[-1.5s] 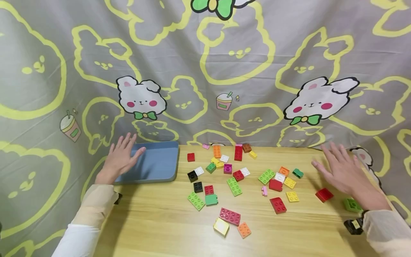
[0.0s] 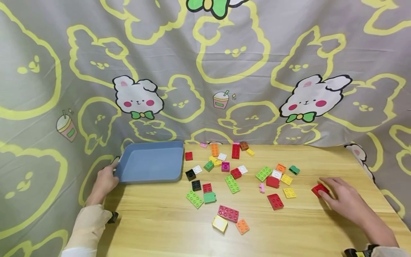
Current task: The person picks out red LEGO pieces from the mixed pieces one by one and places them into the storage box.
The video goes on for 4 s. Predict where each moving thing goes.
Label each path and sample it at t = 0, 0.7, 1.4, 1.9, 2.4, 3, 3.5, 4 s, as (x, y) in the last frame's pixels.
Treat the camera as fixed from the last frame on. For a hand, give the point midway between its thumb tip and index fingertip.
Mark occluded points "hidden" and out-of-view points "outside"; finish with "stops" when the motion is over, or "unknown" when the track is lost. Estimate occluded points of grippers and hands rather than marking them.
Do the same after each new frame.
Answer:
blue plastic tray: (150, 161) (164, 162) (176, 161) (181, 160) stops
red LEGO brick: (320, 190) (320, 191) (314, 188) (297, 172) (264, 159) (229, 153) (212, 155) (193, 158)
small red LEGO brick: (189, 156) (200, 156) (212, 155) (216, 154) stops
black LEGO brick: (191, 174) (199, 176) (210, 179) (213, 180) stops
white LEGO brick: (197, 169) (201, 169) (212, 171) (217, 172) stops
green LEGO brick: (209, 166) (210, 165) (218, 165) stops
left hand: (114, 171) (128, 170) (140, 166) (145, 166) stops
right hand: (322, 187) (319, 193) (313, 189) (297, 174) (262, 161) (225, 154) (208, 157) (190, 161)

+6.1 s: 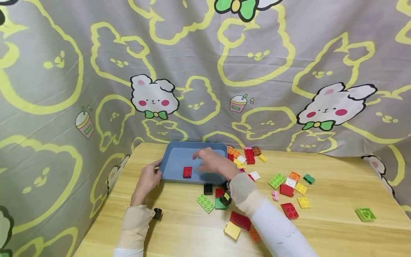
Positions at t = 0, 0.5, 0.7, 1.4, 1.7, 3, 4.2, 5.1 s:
small red square LEGO brick: (220, 193) (220, 193) (220, 193) (219, 194) (219, 193) (217, 193) (208, 168) (200, 171)
right hand: (194, 166) (212, 176) (215, 186) (216, 195) (216, 194) (216, 196) (206, 171) (197, 173)

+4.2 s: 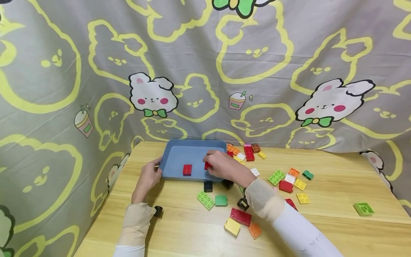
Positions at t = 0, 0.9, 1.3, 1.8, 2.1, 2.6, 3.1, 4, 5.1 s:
small red square LEGO brick: (208, 166) (199, 169) stops
long red LEGO brick: (241, 217) (241, 217) (241, 217) (241, 217) (241, 217) (241, 217) (241, 217) (240, 216) (231, 180)
right hand: (206, 169) (197, 171) (197, 172) (196, 168) (201, 170) (222, 184) (235, 208) (235, 220) (227, 181)

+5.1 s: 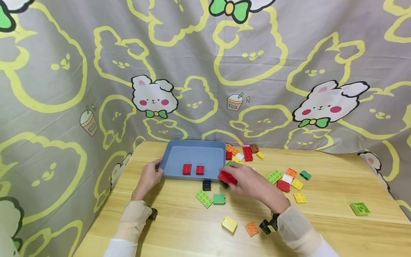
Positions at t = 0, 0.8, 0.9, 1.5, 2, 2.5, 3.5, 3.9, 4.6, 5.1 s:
long red LEGO brick: (228, 178) (212, 164) (212, 163) (209, 168) (211, 170) (211, 171) (215, 171) stops
right hand: (224, 179) (210, 166) (209, 165) (208, 169) (211, 172) (212, 171) (243, 162) (265, 178) (281, 206) (283, 208)

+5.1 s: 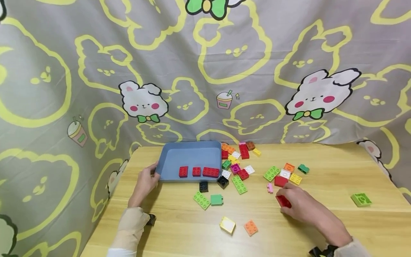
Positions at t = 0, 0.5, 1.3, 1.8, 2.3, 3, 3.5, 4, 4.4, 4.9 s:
red six-stud LEGO brick: (283, 201) (283, 202) (279, 199) (264, 190) (239, 176) (215, 160) (210, 158) (207, 161) stops
right hand: (280, 206) (280, 207) (276, 201) (259, 193) (235, 179) (214, 162) (209, 160) (207, 162) (206, 163) (214, 155)

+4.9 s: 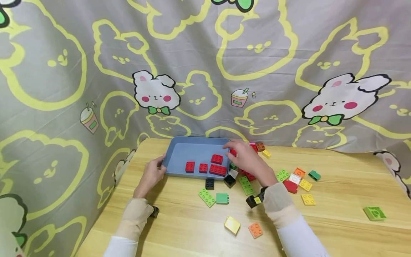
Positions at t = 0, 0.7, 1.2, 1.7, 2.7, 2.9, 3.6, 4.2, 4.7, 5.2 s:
small red LEGO brick: (252, 176) (252, 176) (250, 173) (249, 172) (250, 170) (251, 166) (211, 155) (185, 157) (176, 163) (176, 166)
right hand: (224, 154) (248, 165) (248, 174) (248, 176) (248, 172) (247, 166) (207, 157) (182, 158) (175, 166) (176, 167)

